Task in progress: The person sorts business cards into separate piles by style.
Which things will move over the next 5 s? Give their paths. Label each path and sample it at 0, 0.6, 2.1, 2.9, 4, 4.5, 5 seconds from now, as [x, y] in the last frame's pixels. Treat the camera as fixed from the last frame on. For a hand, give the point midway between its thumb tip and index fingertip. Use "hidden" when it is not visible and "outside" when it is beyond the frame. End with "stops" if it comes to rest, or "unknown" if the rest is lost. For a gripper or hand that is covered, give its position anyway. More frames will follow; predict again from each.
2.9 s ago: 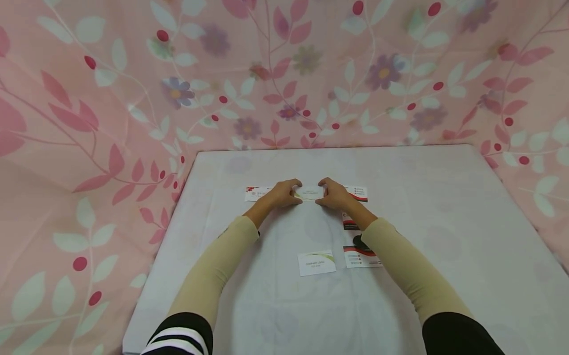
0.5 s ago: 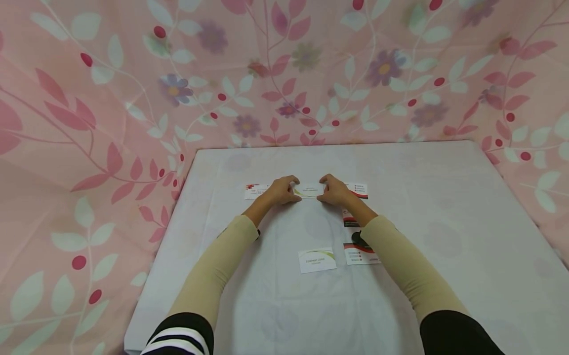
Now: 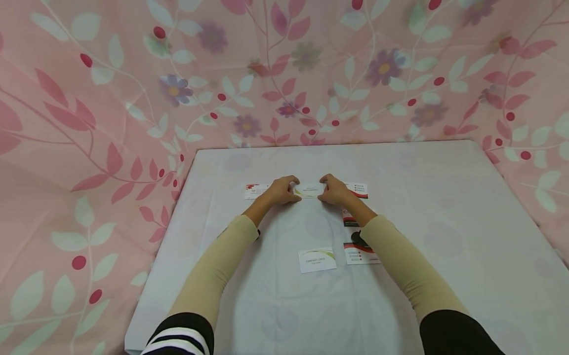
white business card with green swoosh: [317, 259] [317, 259] [317, 259] [317, 259] [316, 259] [316, 256] [316, 248]
left hand: [299, 191] [298, 191] [301, 189] [308, 220] [305, 260] [305, 260] [308, 252]
right hand: [317, 189] [316, 189] [317, 189] [320, 213] [323, 261] [323, 256] [324, 244]

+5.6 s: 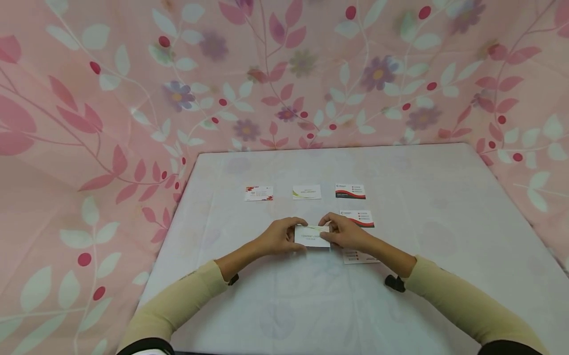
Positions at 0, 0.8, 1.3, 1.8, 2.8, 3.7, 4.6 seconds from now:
white business card with green swoosh: [312, 236] [309, 224] [308, 209] [307, 198] [306, 191] stops
left hand: [305, 239] [300, 228] [301, 212] [300, 199] [299, 192] stops
right hand: [318, 233] [314, 228] [314, 212] [313, 199] [311, 191] stops

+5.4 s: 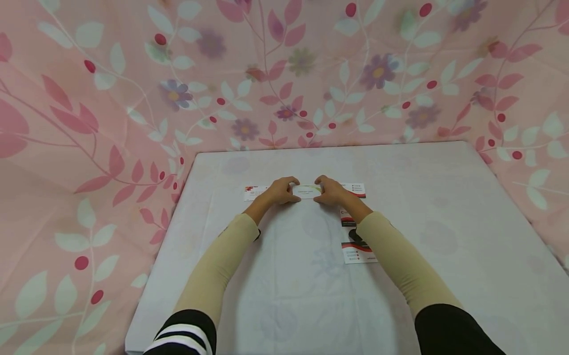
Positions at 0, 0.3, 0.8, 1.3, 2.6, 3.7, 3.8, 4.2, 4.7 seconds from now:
left hand: [298, 192] [299, 192] [300, 189] [316, 187] [344, 188] stops
right hand: [313, 191] [313, 190] [313, 191] [327, 189] [358, 188] stops

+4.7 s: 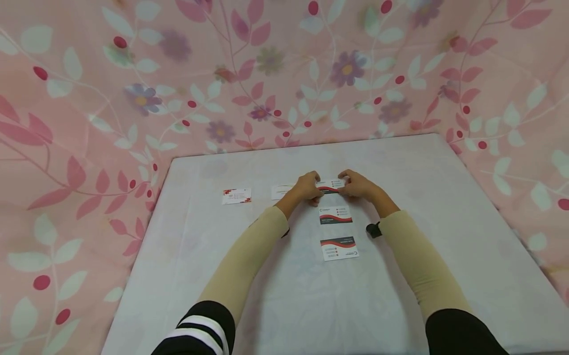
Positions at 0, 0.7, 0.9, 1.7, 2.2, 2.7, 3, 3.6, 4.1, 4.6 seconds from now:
business card with red and black wave: [335, 215] [335, 215] [335, 215] [335, 215] [335, 214] [335, 213] [334, 211] [332, 208] [331, 203] [333, 203]
left hand: [321, 188] [326, 196] [325, 200] [325, 209] [324, 213] [324, 215] [323, 215] [322, 211] stops
right hand: [337, 183] [337, 193] [339, 200] [339, 210] [339, 214] [340, 213] [340, 209] stops

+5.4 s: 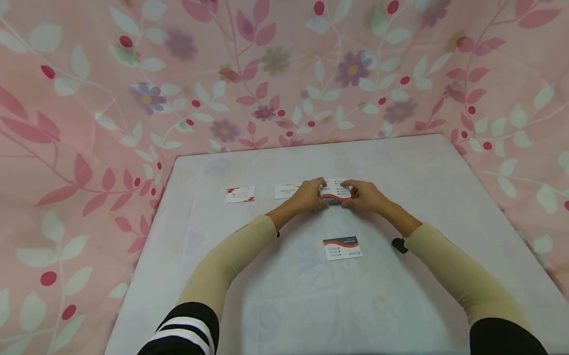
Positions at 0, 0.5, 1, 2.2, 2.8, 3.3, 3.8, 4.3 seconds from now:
right hand: [340, 195] [339, 185] stops

